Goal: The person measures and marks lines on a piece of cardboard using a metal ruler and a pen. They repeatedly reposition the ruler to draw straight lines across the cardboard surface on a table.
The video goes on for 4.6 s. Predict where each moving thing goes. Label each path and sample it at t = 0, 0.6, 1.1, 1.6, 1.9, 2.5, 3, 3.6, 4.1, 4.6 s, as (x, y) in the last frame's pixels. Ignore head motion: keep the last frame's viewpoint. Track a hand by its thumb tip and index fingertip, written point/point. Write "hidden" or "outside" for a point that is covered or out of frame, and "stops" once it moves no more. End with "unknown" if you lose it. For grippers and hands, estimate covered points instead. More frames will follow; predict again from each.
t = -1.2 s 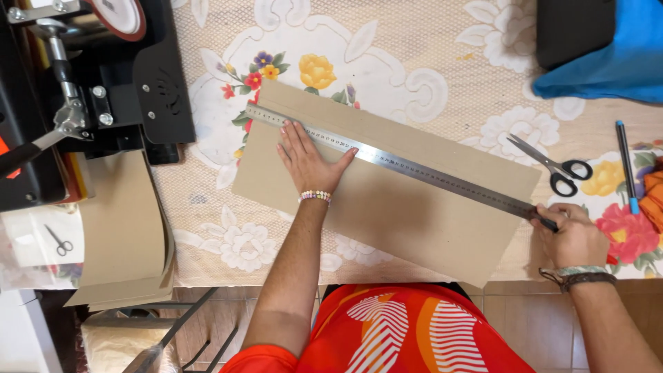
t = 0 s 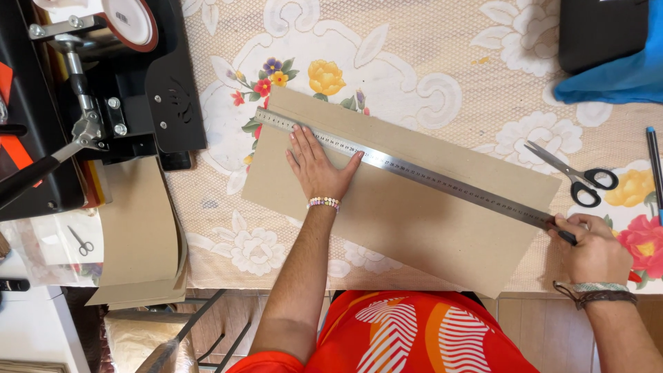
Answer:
long metal ruler: (412, 171) (401, 166) (399, 165) (397, 165) (401, 166) (403, 167) (405, 166) (405, 169) (403, 170) (382, 179)
black utility knife with red end: (573, 240) (565, 241) (564, 245) (562, 244) (562, 242) (566, 242) (564, 243) (567, 234) (445, 190) (286, 116)
left hand: (362, 153)/(302, 128) (369, 155)/(304, 127) (369, 154)/(304, 127) (369, 153)/(303, 127) (369, 155)/(303, 127) (364, 153)/(303, 127) (363, 153)/(303, 128) (367, 154)/(303, 128) (362, 157)/(300, 127) (330, 154)/(300, 123)
right hand: (555, 230)/(557, 223) (556, 239)/(558, 217) (549, 240)/(556, 220) (545, 241)/(557, 219) (547, 240)/(558, 219) (551, 239)/(559, 221) (548, 241)/(557, 224) (555, 244)/(555, 213) (449, 205)/(441, 176) (297, 123)/(281, 113)

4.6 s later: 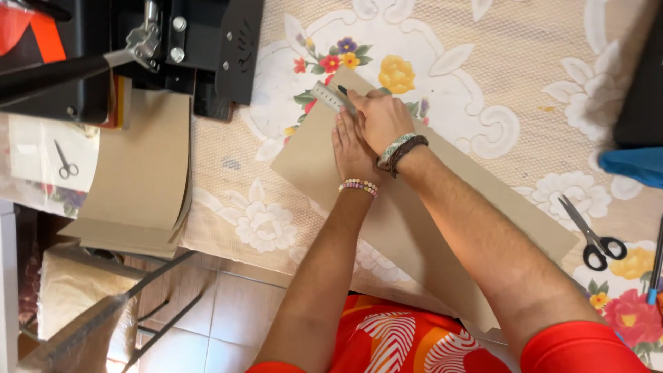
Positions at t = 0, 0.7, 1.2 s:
long metal ruler: (420, 190) (436, 179) (435, 182)
black utility knife with red end: (350, 98) (392, 105) (550, 272)
left hand: (375, 150)/(357, 110) (385, 166)/(356, 116) (410, 161)/(356, 115)
right hand: (360, 109)/(346, 94) (388, 117)/(394, 106) (530, 267)/(554, 254)

